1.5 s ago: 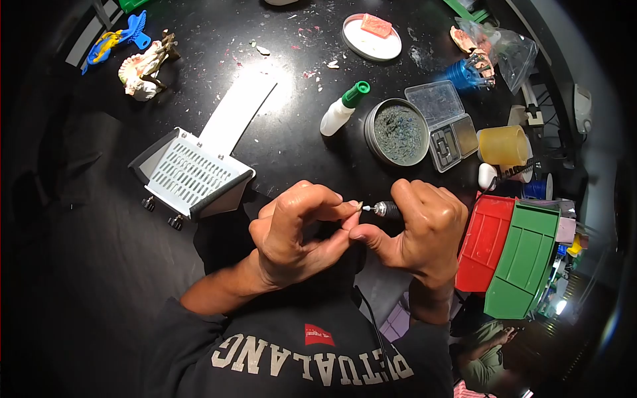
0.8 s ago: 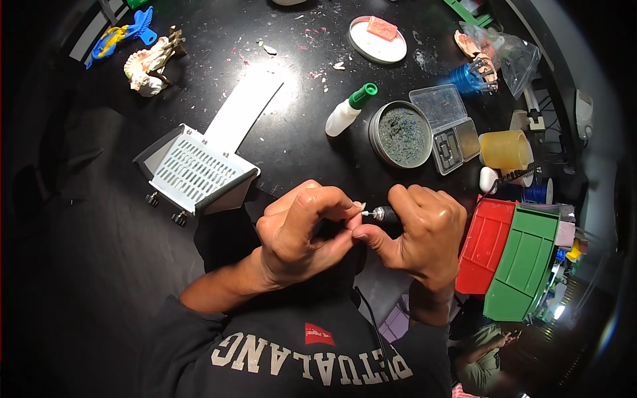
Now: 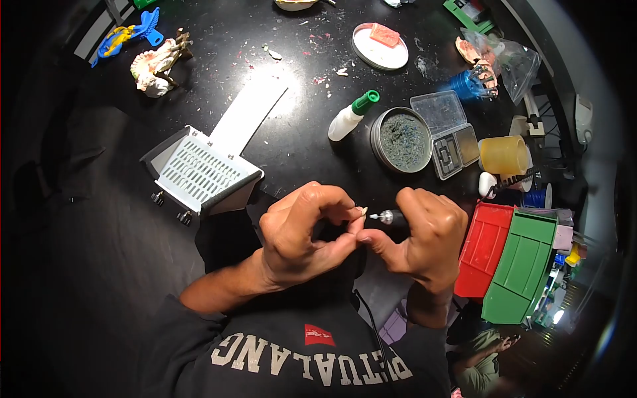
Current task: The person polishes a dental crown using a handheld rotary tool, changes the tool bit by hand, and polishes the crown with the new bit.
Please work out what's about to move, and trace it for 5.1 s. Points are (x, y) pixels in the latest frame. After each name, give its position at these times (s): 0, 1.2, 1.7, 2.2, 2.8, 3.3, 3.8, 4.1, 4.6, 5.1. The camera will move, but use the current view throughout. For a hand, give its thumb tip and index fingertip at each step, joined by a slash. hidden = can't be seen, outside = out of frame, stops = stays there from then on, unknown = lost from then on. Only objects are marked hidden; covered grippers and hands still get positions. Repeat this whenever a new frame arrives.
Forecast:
small ivory dental crown: (363, 211) (380, 219) (379, 217) (378, 218) (373, 219) (371, 224) (370, 224) (370, 226) (358, 231) (358, 229)
black handheld rotary tool: (396, 218) (412, 264) (407, 266) (406, 266) (405, 266) (407, 260) (403, 273) (401, 273) (394, 236) (390, 230)
pointed pale blue polishing bit: (374, 216) (396, 283) (390, 286) (389, 285) (388, 285) (390, 276) (388, 291) (385, 293) (370, 242) (366, 233)
left hand: (361, 217)/(346, 194) (362, 220)/(367, 213) (366, 221)/(370, 208) (364, 224)/(370, 211) (365, 227)/(368, 211) (364, 232)/(366, 215) (360, 233)/(367, 220) (360, 230)/(368, 218) (356, 231)/(356, 228) (356, 231)/(358, 227)
right hand: (352, 232)/(406, 219) (382, 224)/(389, 215) (379, 225)/(386, 218) (377, 225)/(383, 216) (379, 234)/(378, 212) (379, 227)/(386, 209) (375, 235)/(378, 217) (374, 236)/(378, 216) (339, 254)/(414, 232) (337, 257)/(414, 231)

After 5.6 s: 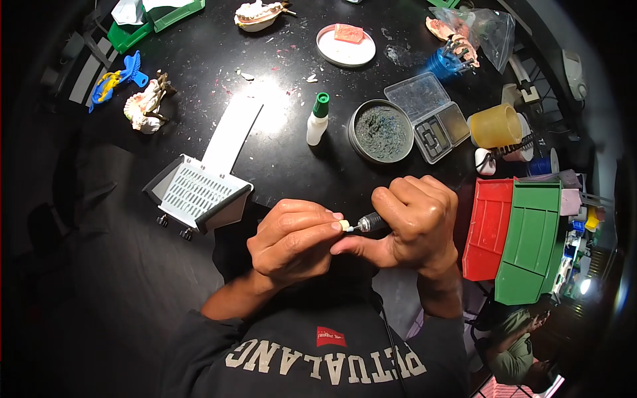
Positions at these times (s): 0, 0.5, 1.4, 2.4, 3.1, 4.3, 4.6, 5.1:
black handheld rotary tool: (375, 222) (376, 221) (378, 219) (376, 221) (375, 222) (375, 226) (378, 229) (395, 235)
pointed pale blue polishing bit: (351, 229) (352, 227) (354, 225) (351, 228) (351, 228) (351, 235) (355, 238) (377, 249)
right hand: (328, 254)/(399, 219) (328, 253)/(401, 219) (331, 244)/(398, 219) (330, 247)/(391, 218) (328, 251)/(391, 219) (330, 249)/(391, 222) (331, 246)/(394, 224) (342, 240)/(404, 226)

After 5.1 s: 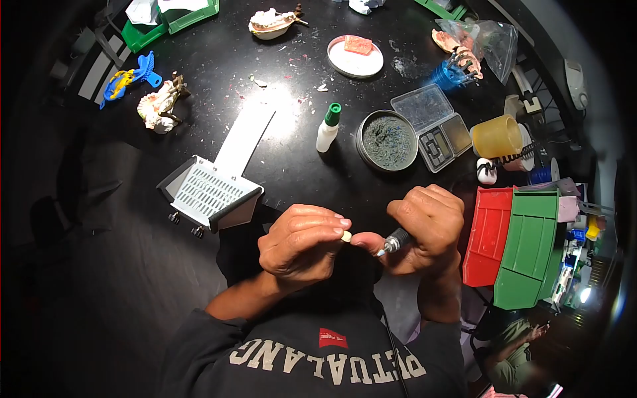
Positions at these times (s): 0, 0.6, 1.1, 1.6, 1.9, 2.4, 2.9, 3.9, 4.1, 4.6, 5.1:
small ivory dental crown: (345, 237) (349, 213) (351, 195) (351, 195) (351, 195) (351, 195) (351, 195) (351, 195) (351, 195) (351, 195) hidden
black handheld rotary tool: (398, 239) (451, 224) (488, 197) (497, 183) (509, 178) (502, 209) (479, 202) (503, 213) (508, 214) (438, 205) (428, 201)
pointed pale blue polishing bit: (381, 252) (449, 230) (492, 172) (506, 131) (522, 124) (529, 173) (500, 173) hidden hidden hidden hidden
white polishing wheel bit: (432, 190) (432, 190) (432, 190) (432, 190) (432, 190) (432, 190) (432, 190) hidden hidden (349, 159) (358, 159)
left hand: (350, 231)/(341, 228) (340, 199)/(349, 194) (387, 216)/(393, 200) (497, 195)/(497, 171) (502, 219)/(504, 187) (491, 246)/(504, 210) (508, 251)/(526, 224) (436, 198)/(430, 193) (439, 200)/(437, 191) (358, 189)/(358, 143) (376, 186)/(364, 141)
right hand: (348, 242)/(407, 230) (414, 201)/(432, 199) (465, 185)/(477, 176) (463, 180)/(480, 164) (471, 174)/(483, 171) (474, 212)/(460, 194) (451, 216)/(449, 208) (470, 212)/(472, 215) (476, 209)/(475, 218) (414, 219)/(441, 216) (405, 215)/(437, 214)

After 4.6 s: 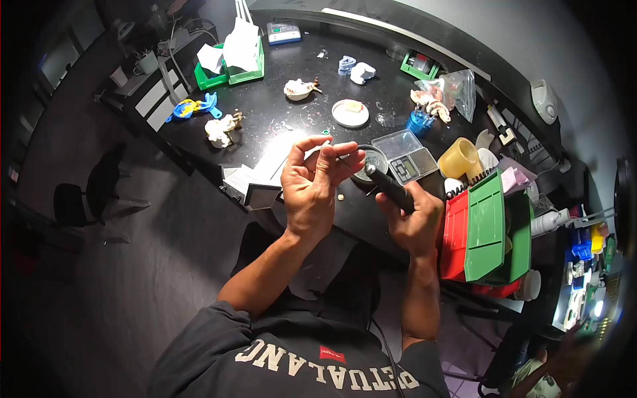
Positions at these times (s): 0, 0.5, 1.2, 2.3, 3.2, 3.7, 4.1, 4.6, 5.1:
small ivory dental crown: (340, 197) hidden hidden hidden (358, 198) (330, 203) (332, 212) (335, 215) (336, 216)
black handheld rotary tool: (393, 190) (387, 189) (388, 190) (420, 180) (395, 205) (372, 194) (361, 213) stops
white polishing wheel bit: (325, 144) (330, 147) (338, 149) (416, 149) (387, 212) (358, 191) (342, 216) stops
left hand: (326, 150)/(329, 137) (335, 151)/(333, 138) (343, 157)/(335, 143) (339, 197)/(341, 187) (352, 200)/(356, 193) (328, 208)/(328, 196) (331, 219)/(329, 208) (331, 219)/(333, 211) (331, 221)/(333, 212)
right hand: (375, 196)/(399, 202) (371, 197)/(397, 201) (372, 197)/(398, 201) (394, 184)/(411, 201) (359, 198)/(382, 197) (363, 203)/(365, 181) (326, 231)/(373, 214) stops

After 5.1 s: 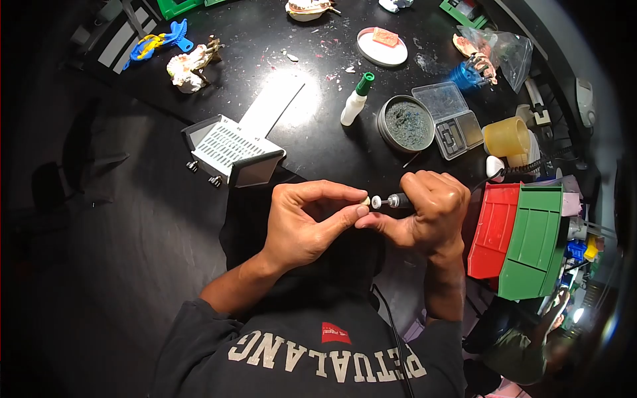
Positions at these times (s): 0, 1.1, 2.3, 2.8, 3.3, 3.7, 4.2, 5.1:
black handheld rotary tool: (403, 200) (402, 201) (399, 200) (399, 198) (397, 199) (396, 201) (398, 201) (414, 208)
white polishing wheel bit: (376, 202) (375, 202) (372, 202) (372, 199) (370, 201) (369, 202) (371, 203) (394, 210)
left hand: (360, 210)/(362, 196) (358, 209)/(362, 196) (358, 210)/(364, 196) (361, 207)/(364, 194) (359, 206)/(349, 154) (357, 208)/(352, 155) (358, 209)/(353, 160) (362, 217)/(366, 203)
right hand: (352, 225)/(418, 206) (355, 222)/(419, 206) (352, 221)/(414, 205) (352, 223)/(411, 201) (352, 222)/(410, 201) (352, 224)/(410, 201) (354, 224)/(413, 204) (368, 213)/(420, 202)

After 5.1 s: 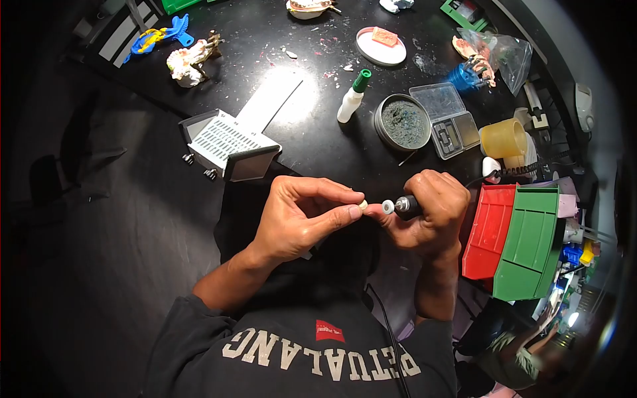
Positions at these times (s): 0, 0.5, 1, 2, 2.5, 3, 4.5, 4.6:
black handheld rotary tool: (409, 206) (399, 210) (393, 207) stops
white polishing wheel bit: (388, 207) (374, 214) (368, 211) stops
left hand: (356, 214)/(361, 199) (355, 215)/(358, 196) (352, 211)/(346, 196) (349, 210)/(347, 194) (350, 209)/(347, 194) (350, 208)/(351, 194) (356, 214)/(359, 200) (357, 214)/(360, 200)
right hand: (362, 209)/(415, 200) (358, 223)/(412, 209) (358, 219)/(407, 205) (358, 215)/(404, 204) (358, 213)/(403, 202) (359, 211)/(411, 204) (349, 227)/(411, 207) (349, 228)/(411, 208)

